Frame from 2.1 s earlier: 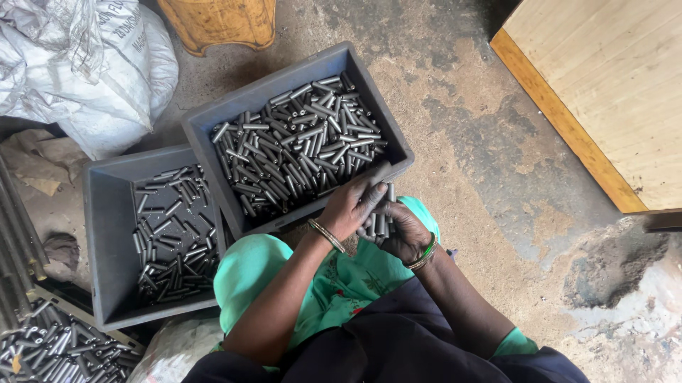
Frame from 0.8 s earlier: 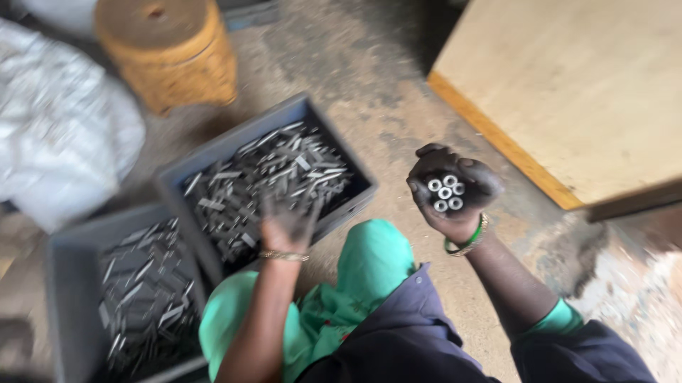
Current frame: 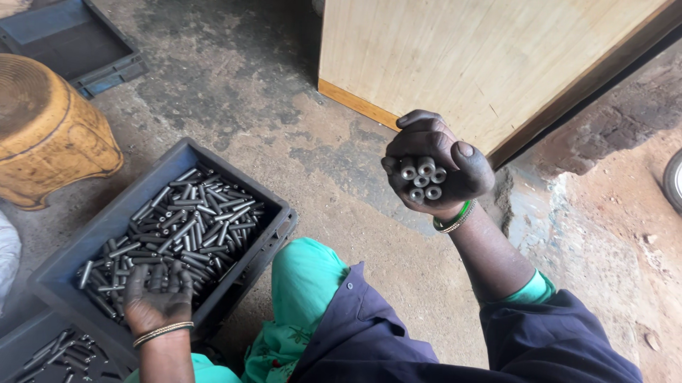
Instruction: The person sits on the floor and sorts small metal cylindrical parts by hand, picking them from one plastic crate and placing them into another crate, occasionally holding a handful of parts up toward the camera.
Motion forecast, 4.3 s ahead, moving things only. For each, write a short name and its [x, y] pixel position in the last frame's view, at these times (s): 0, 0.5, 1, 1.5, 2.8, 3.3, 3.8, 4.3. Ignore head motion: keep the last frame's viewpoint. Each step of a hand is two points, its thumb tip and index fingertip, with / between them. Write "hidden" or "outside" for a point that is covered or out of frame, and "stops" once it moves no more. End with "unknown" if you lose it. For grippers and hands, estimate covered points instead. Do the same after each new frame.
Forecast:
handful of about six metal tubes: [422, 180] [446, 189] [473, 190] [389, 181] [343, 217] [237, 225] hidden hidden
left hand: [135, 268]/[147, 265] [137, 270]/[148, 269] [137, 271]/[149, 270] [138, 270]/[147, 267] [129, 273]/[130, 269] [116, 275]/[119, 269] [57, 341]/[38, 358] outside
right hand: [435, 162]/[400, 159] [491, 174]/[424, 162] [501, 148]/[466, 144] [404, 155]/[405, 146] [333, 192]/[329, 189] [231, 207]/[226, 203] [175, 277]/[154, 246] [219, 270]/[208, 250]

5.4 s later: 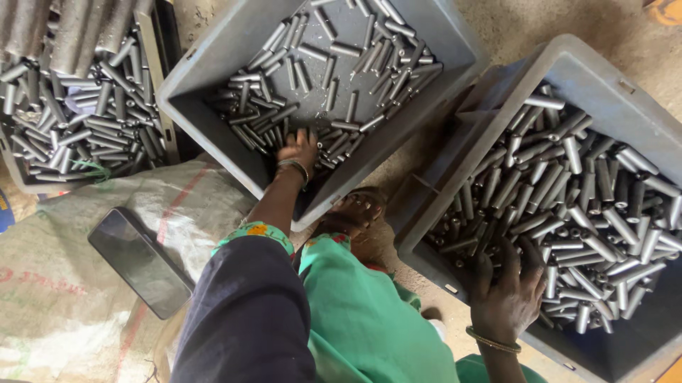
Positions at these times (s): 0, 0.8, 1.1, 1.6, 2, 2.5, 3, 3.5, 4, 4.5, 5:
handful of about ten metal tubes: hidden hidden [308, 138] [293, 98] [276, 94] [323, 96] outside outside outside outside outside
left hand: [310, 156]/[313, 120] [314, 157]/[301, 126] [328, 135]/[317, 136] [317, 94]/[306, 89] [278, 64]/[279, 59] [337, 46]/[338, 31] outside/[559, 364] outside outside outside outside
right hand: [483, 257]/[504, 240] [485, 256]/[500, 243] [483, 254]/[496, 242] [477, 245]/[492, 234] [475, 226]/[493, 216] [484, 236]/[549, 198] outside outside outside outside outside

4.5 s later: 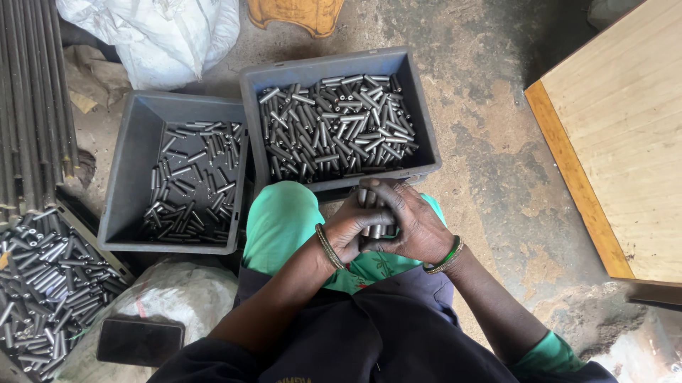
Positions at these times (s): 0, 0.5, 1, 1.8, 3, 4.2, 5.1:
handful of about ten metal tubes: [376, 215] [377, 232] [386, 226] [400, 216] [419, 210] outside outside
left hand: [390, 218]/[387, 197] [392, 226]/[395, 208] [389, 188]/[381, 189] [367, 167]/[384, 167] [400, 183]/[396, 139] [287, 135]/[298, 139] [276, 136]/[283, 141]
right hand: [370, 252]/[372, 183] [365, 253]/[364, 202] [403, 190]/[378, 182] [398, 215]/[403, 195] [384, 208]/[438, 179] outside outside

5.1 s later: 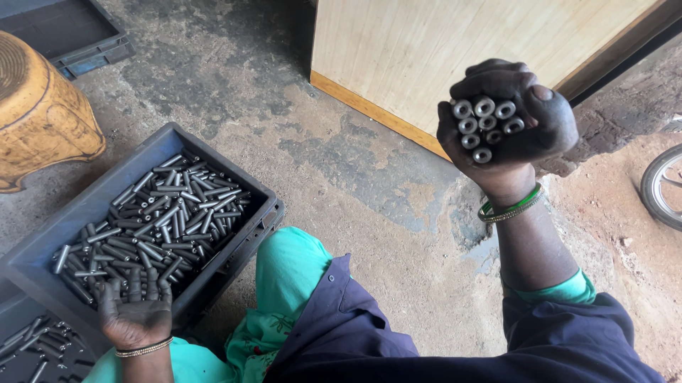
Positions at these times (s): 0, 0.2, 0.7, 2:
handful of about ten metal tubes: [486, 126] [493, 132] [500, 146] [479, 132]
right hand: [467, 114]/[476, 96] [552, 97]/[544, 106] [458, 119]/[487, 98] [437, 110]/[473, 79]

